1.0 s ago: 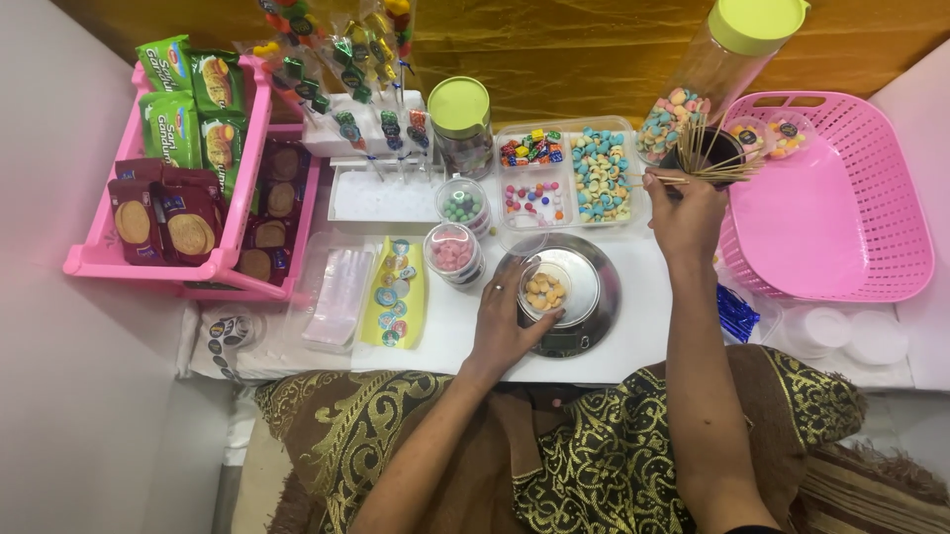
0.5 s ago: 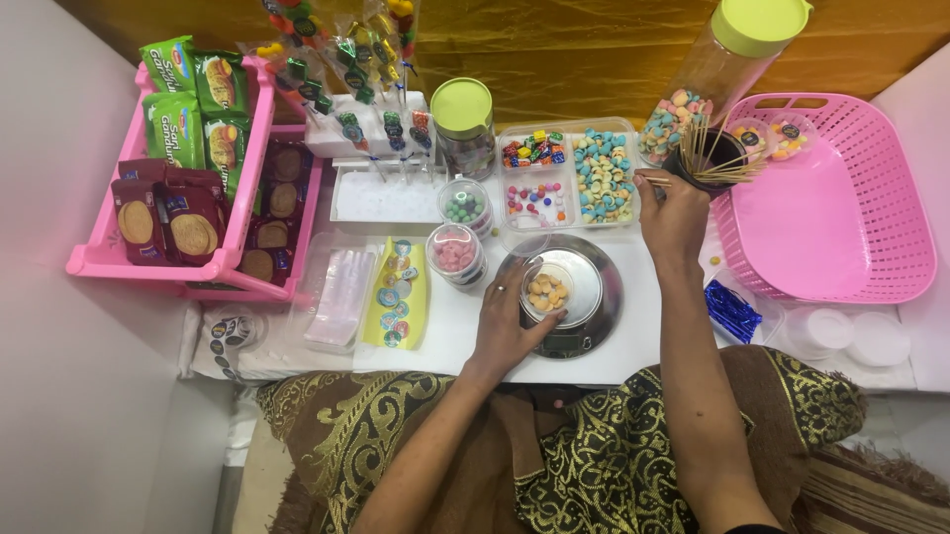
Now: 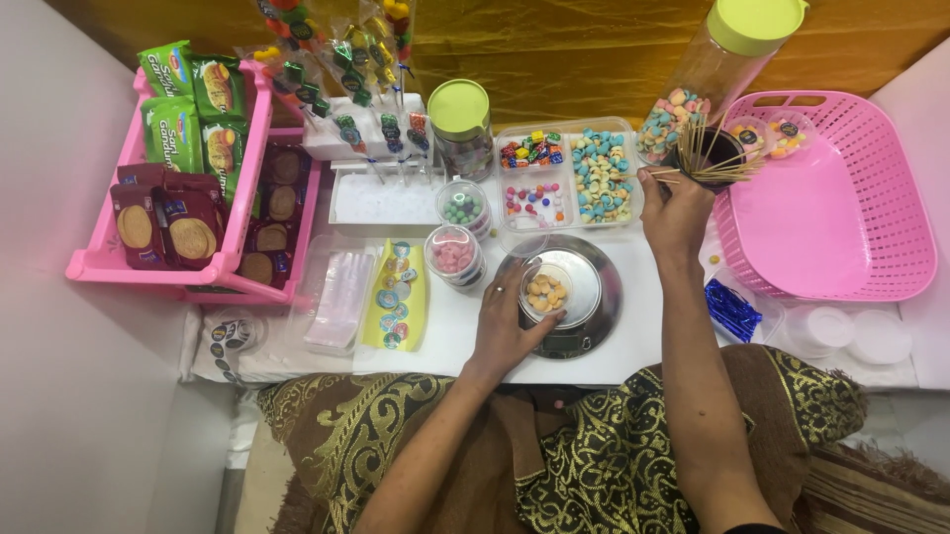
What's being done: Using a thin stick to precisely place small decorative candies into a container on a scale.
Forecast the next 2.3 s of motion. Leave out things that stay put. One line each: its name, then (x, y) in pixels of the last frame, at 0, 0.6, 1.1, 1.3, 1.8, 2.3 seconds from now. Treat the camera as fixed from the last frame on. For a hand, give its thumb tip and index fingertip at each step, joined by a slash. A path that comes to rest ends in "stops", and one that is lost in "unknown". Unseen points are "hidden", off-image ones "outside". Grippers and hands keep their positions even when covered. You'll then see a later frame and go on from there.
thin wooden sticks: (663, 175) (664, 176) (662, 173) (662, 170) (612, 225) (676, 179)
right hand: (646, 176)/(643, 176) (653, 174)/(652, 166) (651, 174)/(647, 173) (656, 171)/(651, 170) (607, 229)/(601, 225) (659, 183)/(658, 181)

